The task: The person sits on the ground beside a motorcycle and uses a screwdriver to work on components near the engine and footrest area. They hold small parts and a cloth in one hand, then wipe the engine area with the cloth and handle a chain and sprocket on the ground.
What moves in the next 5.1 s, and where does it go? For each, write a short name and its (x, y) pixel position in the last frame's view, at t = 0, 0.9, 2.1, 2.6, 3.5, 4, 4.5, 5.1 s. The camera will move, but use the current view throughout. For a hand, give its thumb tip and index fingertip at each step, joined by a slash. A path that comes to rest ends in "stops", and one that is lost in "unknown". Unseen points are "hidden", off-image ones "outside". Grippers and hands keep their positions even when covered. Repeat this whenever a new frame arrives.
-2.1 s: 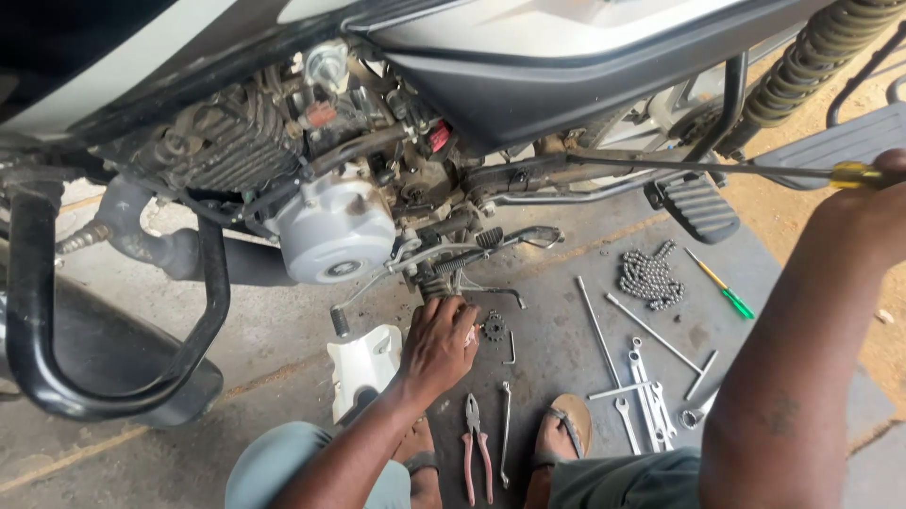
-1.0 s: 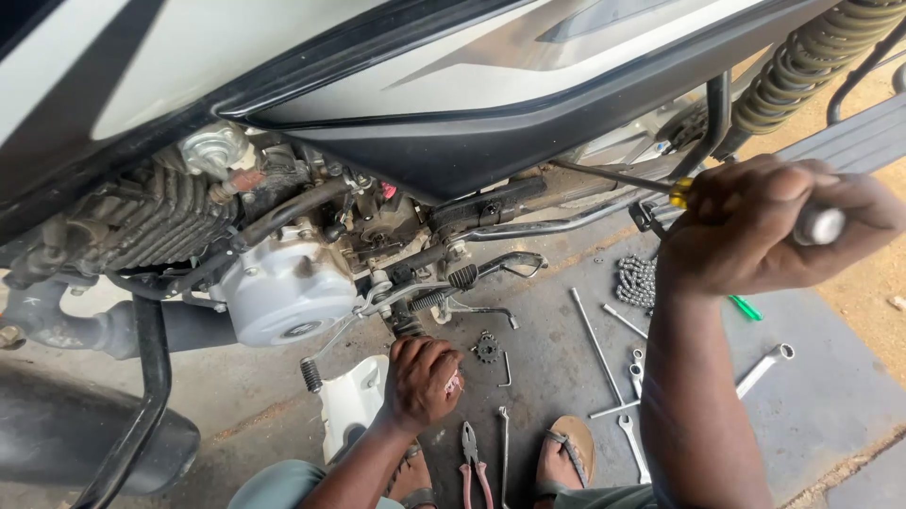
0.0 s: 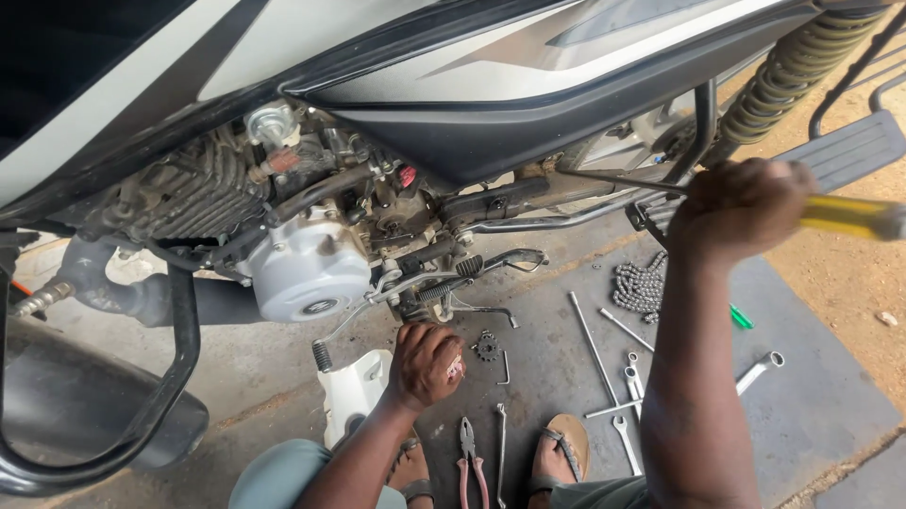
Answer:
large yellow-handled screwdriver: (750, 204) (730, 195) (341, 336) (357, 289) (757, 216) (728, 179) (706, 174) (382, 318)
right hand: (775, 172)/(760, 198) (768, 168)/(750, 191) (294, 369)/(314, 361) (310, 317)/(311, 300) (778, 178)/(752, 208) (780, 143)/(757, 164) (751, 135)/(732, 147) (331, 346)/(353, 343)

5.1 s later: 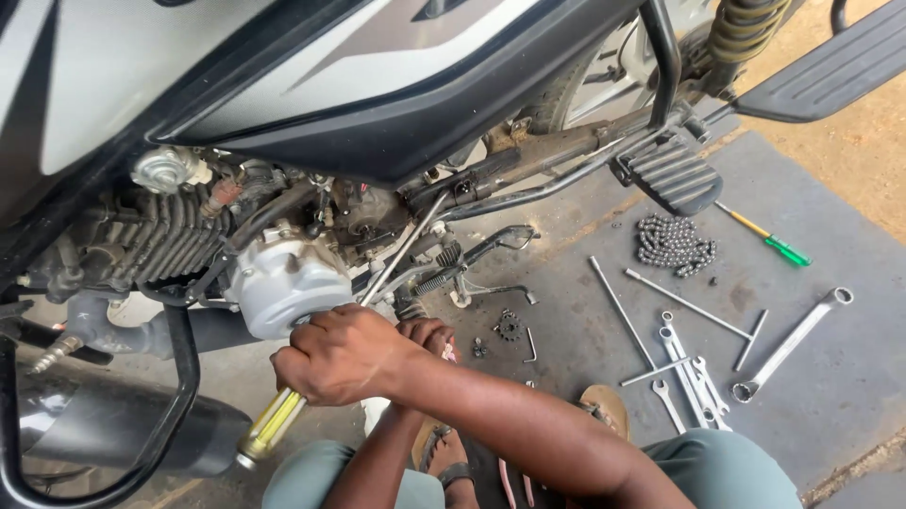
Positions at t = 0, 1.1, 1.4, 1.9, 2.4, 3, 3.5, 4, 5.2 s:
large yellow-handled screwdriver: (340, 332) (320, 297) (325, 293) (322, 339) (744, 128) (719, 100) (721, 74) (639, 120) (636, 91)
left hand: (451, 345)/(450, 330) (465, 353)/(460, 329) (472, 350)/(467, 332) (466, 340)/(462, 329) (456, 347)/(453, 333) (465, 341)/(464, 330) stops
right hand: (291, 367)/(313, 361) (284, 316)/(287, 302) (285, 308)/(293, 295) (293, 346)/(301, 339) (794, 72)/(770, 107) (755, 49)/(736, 68) (741, 30)/(747, 42) (620, 96)/(606, 116) (585, 100)/(595, 105)

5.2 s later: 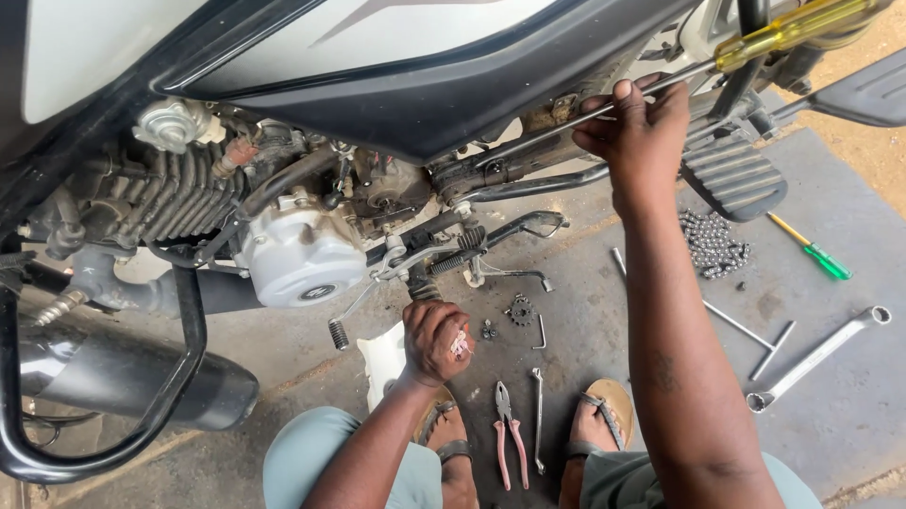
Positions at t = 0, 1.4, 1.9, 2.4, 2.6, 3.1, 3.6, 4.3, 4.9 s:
large yellow-handled screwdriver: (687, 73) (687, 67) (556, 111) (701, 130) (678, 130) (666, 141) (665, 163) (610, 169) (668, 154)
right hand: (626, 80)/(637, 86) (627, 79)/(630, 80) (497, 159)/(500, 153) (660, 113)/(669, 113) (634, 117)/(645, 114) (619, 127)/(628, 131) (623, 144)/(626, 149) (561, 166)/(562, 168) (616, 144)/(627, 142)

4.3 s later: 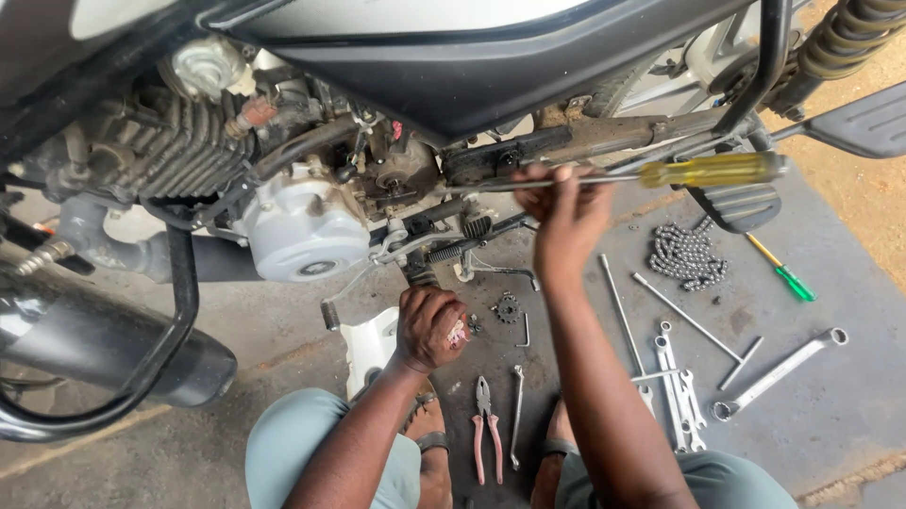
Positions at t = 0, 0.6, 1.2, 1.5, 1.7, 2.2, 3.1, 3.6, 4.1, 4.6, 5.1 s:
large yellow-handled screwdriver: (623, 177) (683, 166) (647, 189) (581, 211) (580, 246) (628, 168) (591, 204) (701, 86) (670, 52) (662, 53) (643, 100)
small pink and white cloth: (457, 332) (456, 337) (457, 333) (459, 332) (461, 330) (474, 329) (475, 319) stops
left hand: (464, 323)/(461, 306) (463, 328)/(460, 310) (465, 324)/(459, 305) (462, 321)/(458, 304) (465, 319)/(458, 304) (477, 320)/(466, 306) (480, 316)/(470, 300) (471, 311)/(462, 301) (474, 306)/(467, 295) stops
right hand: (577, 169)/(575, 171) (635, 151)/(644, 152) (574, 168)/(589, 167) (495, 189)/(506, 193) (501, 197)/(506, 200) (549, 149)/(562, 145) (562, 187)/(564, 187) (646, 78)/(653, 74) (632, 45)/(641, 37) (636, 43)/(633, 43) (621, 83)/(616, 80)

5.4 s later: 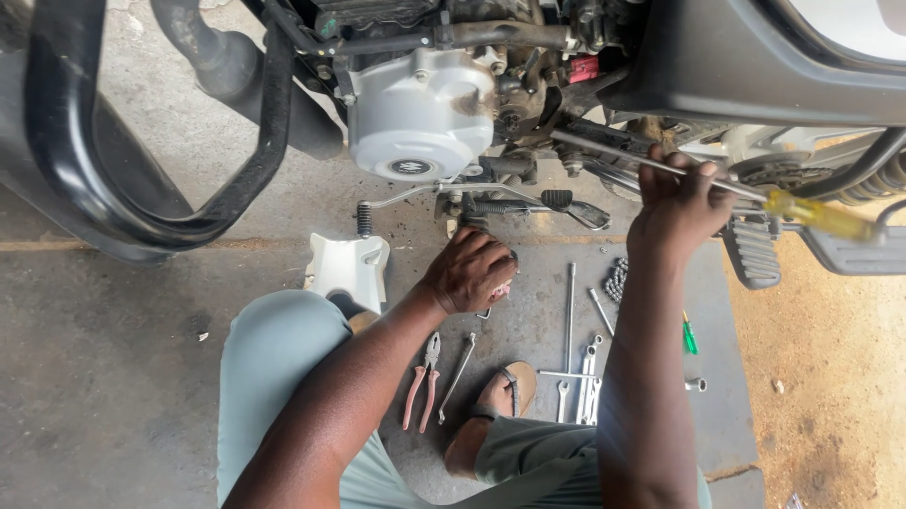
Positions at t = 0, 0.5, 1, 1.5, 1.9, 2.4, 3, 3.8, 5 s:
large yellow-handled screwdriver: (729, 188) (788, 160) (683, 181) (796, 190) (781, 188) (788, 155) (764, 159) (791, 205) (777, 162)
right hand: (716, 162)/(710, 159) (791, 140)/(801, 135) (628, 169)/(640, 168) (798, 168)/(799, 166) (781, 164)/(781, 158) (786, 135)/(785, 133) (733, 139)/(735, 141) (806, 184)/(804, 186) (782, 140)/(778, 138)

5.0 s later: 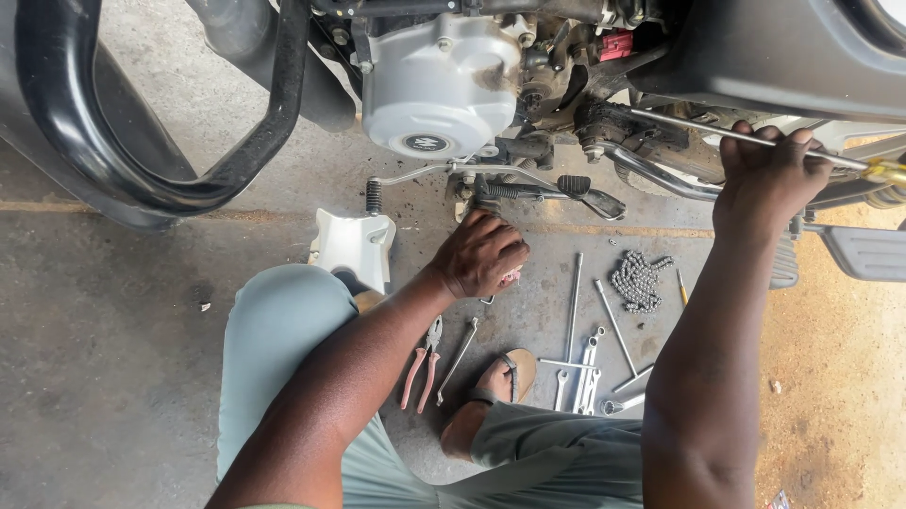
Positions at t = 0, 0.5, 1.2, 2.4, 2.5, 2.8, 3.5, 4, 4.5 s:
large yellow-handled screwdriver: (807, 153) (737, 159) (808, 166) (668, 285) (693, 300) (711, 354) (639, 187) (635, 206) (641, 217)
right hand: (815, 129)/(809, 128) (706, 137)/(709, 140) (758, 136)/(764, 138) (647, 252)/(636, 250) (670, 262)/(655, 259) (693, 314)/(674, 310) (613, 163)/(597, 165) (607, 176)/(592, 178) (614, 186)/(599, 190)

